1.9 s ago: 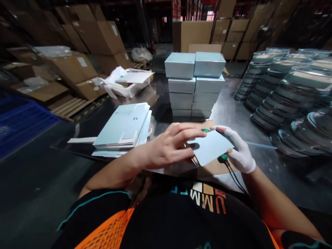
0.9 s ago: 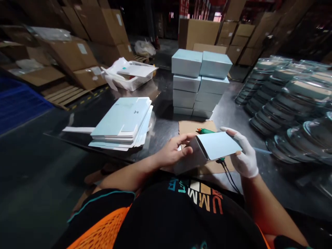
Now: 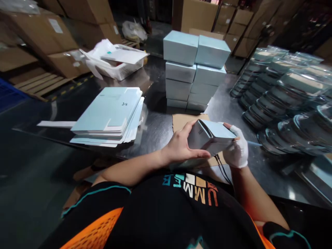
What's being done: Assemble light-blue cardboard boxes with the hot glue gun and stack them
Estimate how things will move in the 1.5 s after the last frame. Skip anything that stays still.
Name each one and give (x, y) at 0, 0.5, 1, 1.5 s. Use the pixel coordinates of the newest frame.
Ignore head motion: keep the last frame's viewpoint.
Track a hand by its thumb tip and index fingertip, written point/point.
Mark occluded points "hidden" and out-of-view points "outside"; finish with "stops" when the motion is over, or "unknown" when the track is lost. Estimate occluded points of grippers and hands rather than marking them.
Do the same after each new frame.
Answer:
left hand: (211, 157)/(199, 120) (208, 158)/(208, 126) (199, 159)/(199, 113) (199, 156)/(187, 119)

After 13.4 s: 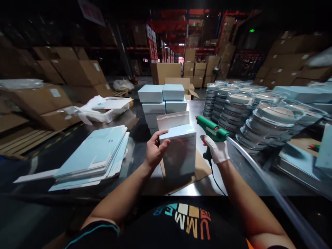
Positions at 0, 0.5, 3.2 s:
light-blue cardboard box: (178, 151) (182, 159) (163, 138)
green hot glue gun: (212, 130) (201, 168) hidden
left hand: (170, 139)/(167, 132) (173, 141)/(171, 136) (159, 157)/(145, 140)
right hand: (203, 132)/(202, 140) (202, 133)/(193, 135) (232, 122)/(231, 129)

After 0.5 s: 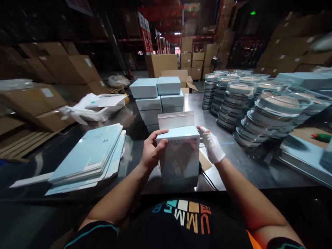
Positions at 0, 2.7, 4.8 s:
light-blue cardboard box: (179, 156) (160, 135) (166, 164)
oval glass dish: hidden (216, 119) (169, 161)
left hand: (168, 140)/(168, 133) (156, 155)/(141, 139) (157, 176)/(156, 166)
right hand: (201, 128)/(191, 131) (233, 115)/(232, 123) (187, 180)/(182, 151)

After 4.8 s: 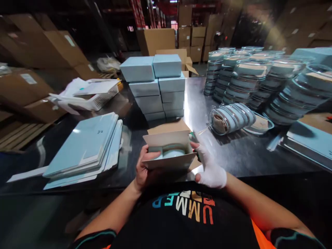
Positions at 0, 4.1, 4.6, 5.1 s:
light-blue cardboard box: (169, 156) (172, 141) (170, 141) (169, 145)
green hot glue gun: hidden hidden (206, 121) (194, 140)
left hand: (160, 169)/(159, 158) (167, 139)/(163, 131) (157, 140)/(154, 133) (153, 141)/(153, 133)

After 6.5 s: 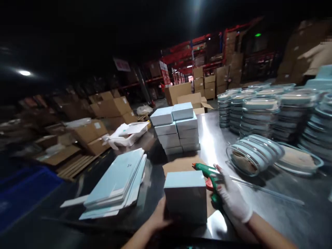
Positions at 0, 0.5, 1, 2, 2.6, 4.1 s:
light-blue cardboard box: (186, 196) (154, 94) (160, 108) stops
left hand: (178, 217)/(177, 188) (150, 99)/(150, 104) (151, 121)/(150, 120) (161, 170)/(161, 169) (161, 171)/(161, 169) (156, 172)/(156, 172)
right hand: (216, 181)/(214, 165) (234, 179)/(241, 194) (235, 180)/(236, 190) (230, 187)/(230, 193) (229, 187)/(228, 192) (229, 186)/(228, 187)

